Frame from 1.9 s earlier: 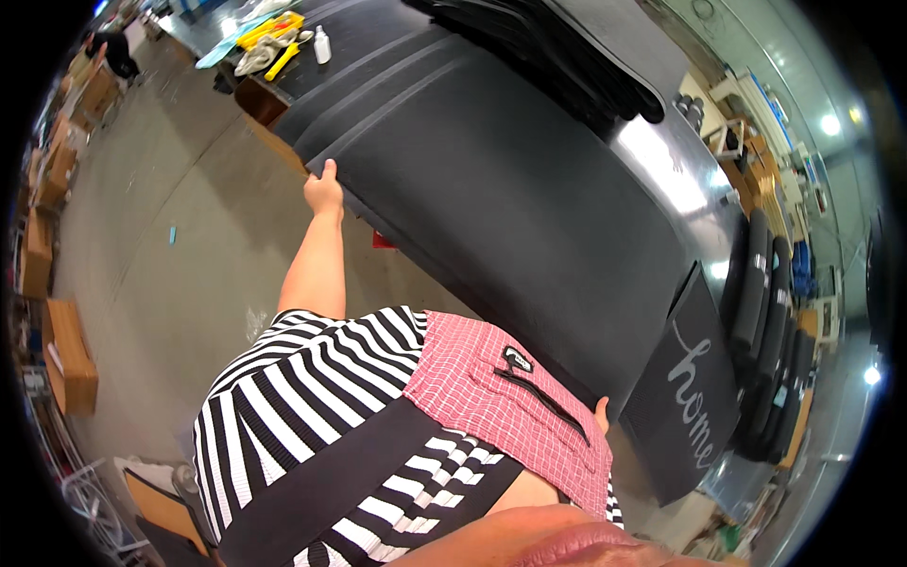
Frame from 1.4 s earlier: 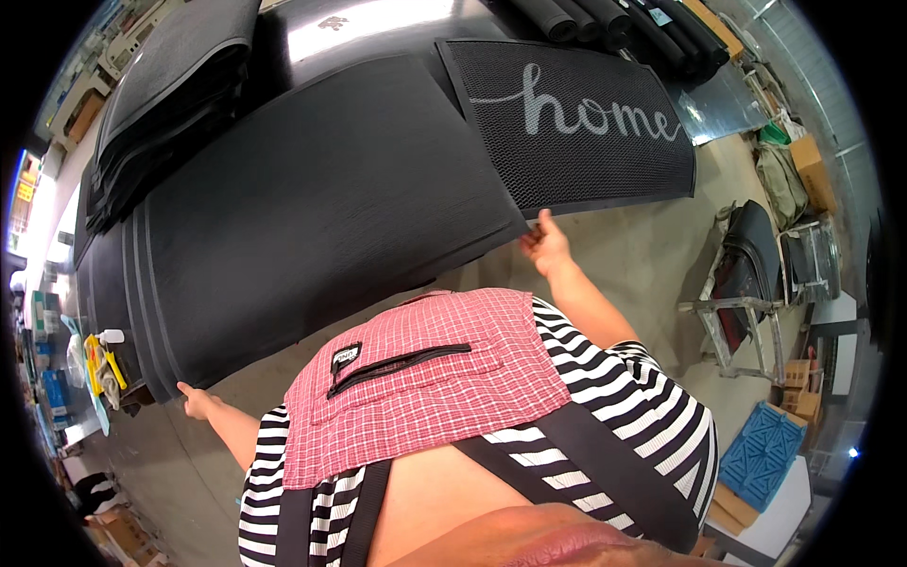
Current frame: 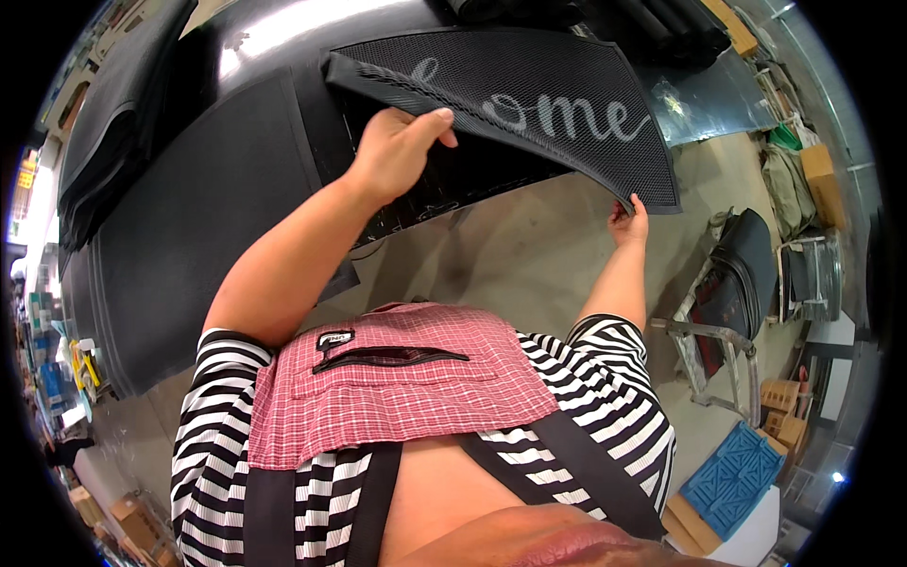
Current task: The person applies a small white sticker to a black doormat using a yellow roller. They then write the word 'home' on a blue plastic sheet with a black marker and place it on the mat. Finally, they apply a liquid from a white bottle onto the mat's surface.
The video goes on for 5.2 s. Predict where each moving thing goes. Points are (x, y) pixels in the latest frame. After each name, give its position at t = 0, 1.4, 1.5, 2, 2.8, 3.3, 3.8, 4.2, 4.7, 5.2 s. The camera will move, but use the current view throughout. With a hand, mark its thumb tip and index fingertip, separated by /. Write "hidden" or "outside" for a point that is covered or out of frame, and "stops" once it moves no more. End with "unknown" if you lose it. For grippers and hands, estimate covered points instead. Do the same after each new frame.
black 'home' doormat: (524, 111) (193, 277) (185, 281) (174, 266) (126, 283) stops
light blue plastic sheet: (79, 373) (79, 373) (79, 373) (79, 373) (79, 373) (79, 373) (79, 373) (79, 373) (78, 371) (74, 353)
clear bag of white pieces: hidden (65, 352) (65, 352) (65, 352) (65, 352) (65, 352) (65, 352) (65, 352) (66, 347) (72, 335)
left hand: (441, 114)/(444, 145) (133, 370)/(137, 368) (119, 370)/(123, 367) (139, 363)/(145, 363) (126, 417)/(131, 416) (119, 420)/(122, 418) (87, 402)/(84, 396) (81, 372)/(78, 365) (75, 359)/(66, 358) (71, 350)/(73, 348)
right hand: (641, 199)/(634, 201) (327, 272)/(342, 264) (329, 268)/(346, 258) (314, 249)/(331, 242) (121, 342)/(118, 337) (89, 382)/(86, 382) (94, 382)/(94, 377) (67, 387)/(65, 385) (80, 364)/(81, 363) (72, 343)/(76, 341)

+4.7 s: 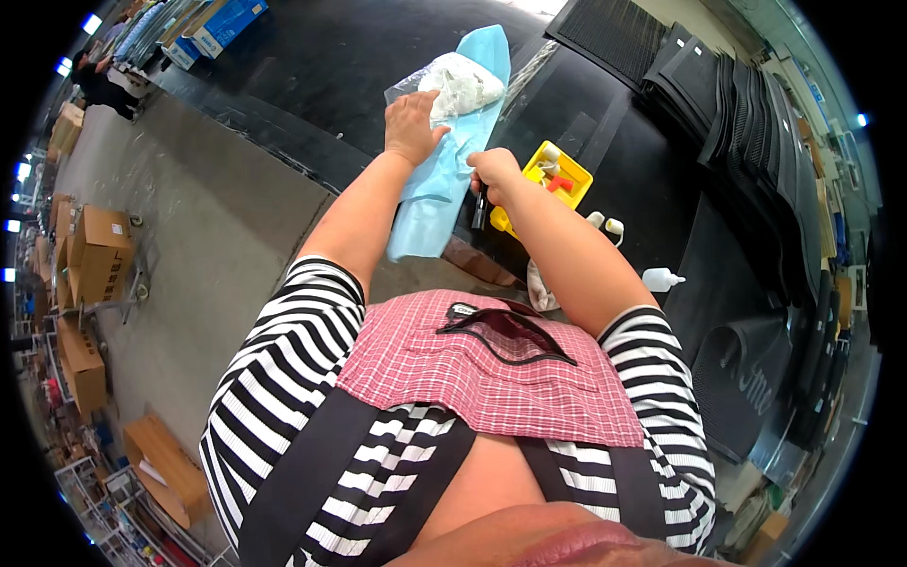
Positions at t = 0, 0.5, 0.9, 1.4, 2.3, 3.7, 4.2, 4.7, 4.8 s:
black 'home' doormat: (744, 380) (744, 380) (744, 380) (744, 380) (741, 387) (771, 408) stops
light blue plastic sheet: (451, 159) (480, 131) (759, 259) (817, 361) (729, 413) (761, 396) stops
clear bag of white pieces: (453, 85) (453, 82) (452, 84) (466, 85) (540, 127) stops
black marker: (479, 208) (651, 344) (738, 435) (782, 495) (693, 436) (765, 429) (746, 407) (759, 409) (768, 397)
black marker cap: hidden hidden hidden hidden hidden hidden (737, 398) (726, 377) (723, 371)
left hand: (446, 125)/(438, 93) (431, 90)/(431, 92) (422, 100)/(413, 97) (414, 90)/(407, 84) (724, 315)/(737, 297) (711, 362)/(715, 350) (735, 408)/(736, 391) (723, 386)/(721, 381) (722, 374)/(725, 368)
right hand: (466, 160)/(471, 163) (495, 120)/(495, 123) (790, 302)/(788, 280) (788, 498)/(794, 486) (713, 416)/(712, 418) (773, 415)/(770, 414) (757, 408)/(747, 404) (761, 404)/(758, 402) (769, 399)/(768, 393)

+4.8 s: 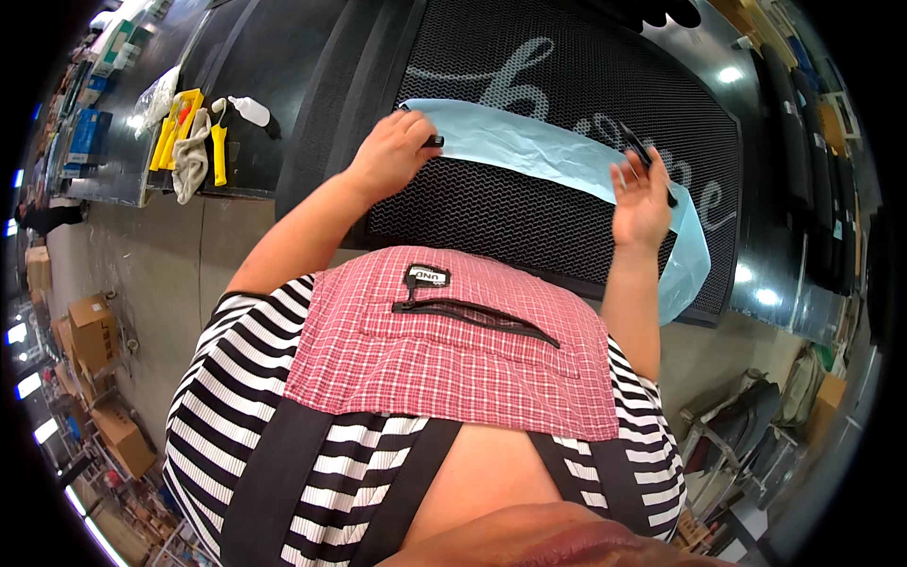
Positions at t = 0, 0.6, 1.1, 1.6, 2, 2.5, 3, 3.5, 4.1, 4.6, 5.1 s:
light blue plastic sheet: (581, 159) (576, 156) (586, 163) (586, 163) (599, 185) (603, 202) (600, 203) (600, 206) (615, 213) (593, 205) (601, 203)
black marker: (648, 164) (491, 130) (493, 145) (520, 149) (529, 169) (546, 203) (531, 208) (538, 207) (535, 205) (548, 213) (570, 217)
black marker cap: (432, 140) (429, 124) (434, 123) (433, 125) (435, 142) (449, 171) stops
left hand: (438, 147)/(433, 135) (441, 147)/(430, 123) (437, 147)/(436, 121) (437, 147)/(432, 122) (445, 166)/(440, 140) (460, 195)/(453, 164) stops
right hand: (651, 166)/(642, 156) (475, 129)/(480, 125) (478, 141)/(483, 140) (506, 142)/(508, 144) (515, 163)/(516, 162) (537, 196)/(537, 193) (518, 202)/(521, 200) (521, 200)/(526, 198) (518, 197)/(526, 196) (533, 201)/(536, 204) (560, 204)/(562, 211)

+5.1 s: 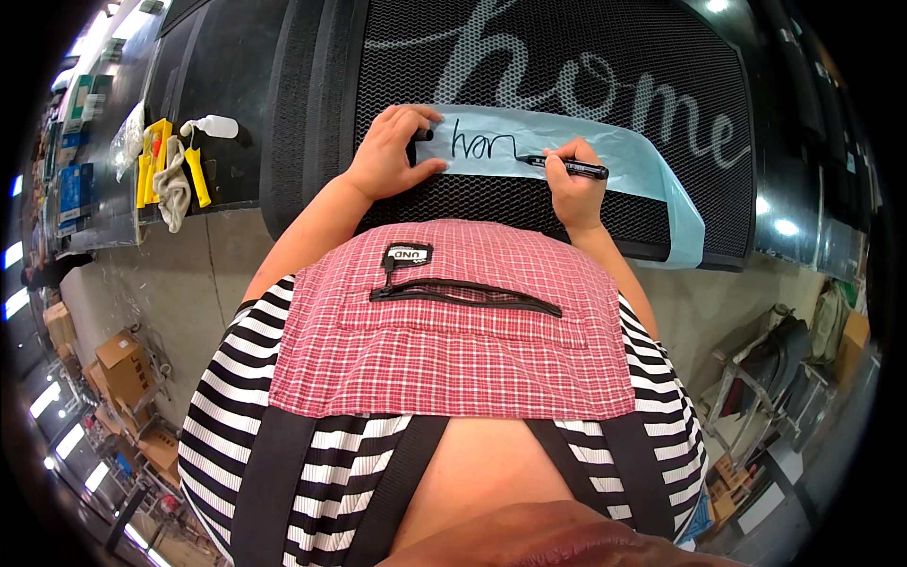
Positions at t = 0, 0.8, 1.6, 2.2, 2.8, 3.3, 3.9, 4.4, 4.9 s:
light blue plastic sheet: (595, 147) (597, 145) (611, 150) (593, 147) (587, 152) (588, 136) (549, 102) (522, 91) (538, 97)
black marker: (564, 166) (579, 170) (573, 170) (593, 172) (634, 170) (644, 134) (636, 102) (575, 93) (572, 114)
black marker cap: (422, 135) (421, 135) (418, 134) (419, 133) (419, 134) (413, 128) (343, 95) (344, 100) (349, 108)
left hand: (439, 162)/(424, 132) (437, 162)/(424, 130) (436, 161)/(422, 131) (436, 160)/(424, 130) (438, 162)/(424, 130) (425, 153)/(414, 122) (365, 120)/(345, 93) (365, 112)/(345, 100) (361, 113)/(353, 99)
right hand: (551, 154)/(555, 161) (568, 161)/(569, 165) (562, 159)/(564, 163) (578, 160)/(581, 166) (636, 160)/(634, 163) (664, 135)/(660, 138) (649, 98)/(643, 96) (571, 87)/(568, 77) (557, 104)/(556, 104)

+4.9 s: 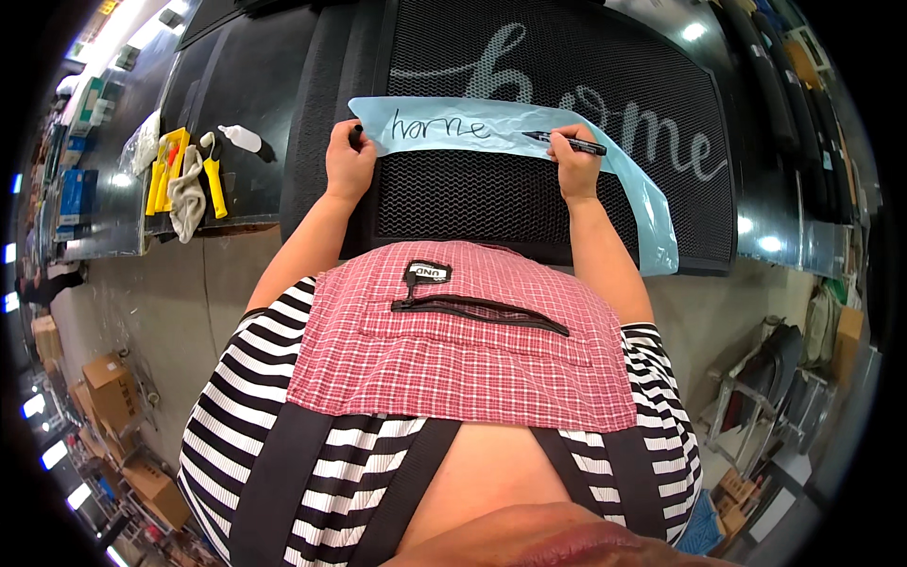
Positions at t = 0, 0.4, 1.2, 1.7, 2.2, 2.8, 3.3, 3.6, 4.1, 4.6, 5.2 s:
black marker: (567, 143) (569, 138) (574, 155) (583, 156) (580, 156) (576, 159) (577, 159) (576, 159) (580, 154) (577, 156) (594, 157)
black marker cap: (356, 135) (339, 129) (336, 131) stops
left hand: (367, 140)/(360, 125) (364, 132)/(353, 134) (361, 134)/(350, 136) (362, 133)/(353, 135) (359, 132)/(349, 135) stops
right hand: (553, 134)/(552, 134) (554, 132)/(555, 128) (561, 147)/(561, 151) (570, 145)/(572, 148) (567, 148)/(568, 151) (564, 151)/(564, 155) (564, 150)/(565, 155) (564, 150)/(565, 155) (568, 143)/(570, 149) (563, 148)/(564, 151) (581, 147)/(582, 149)

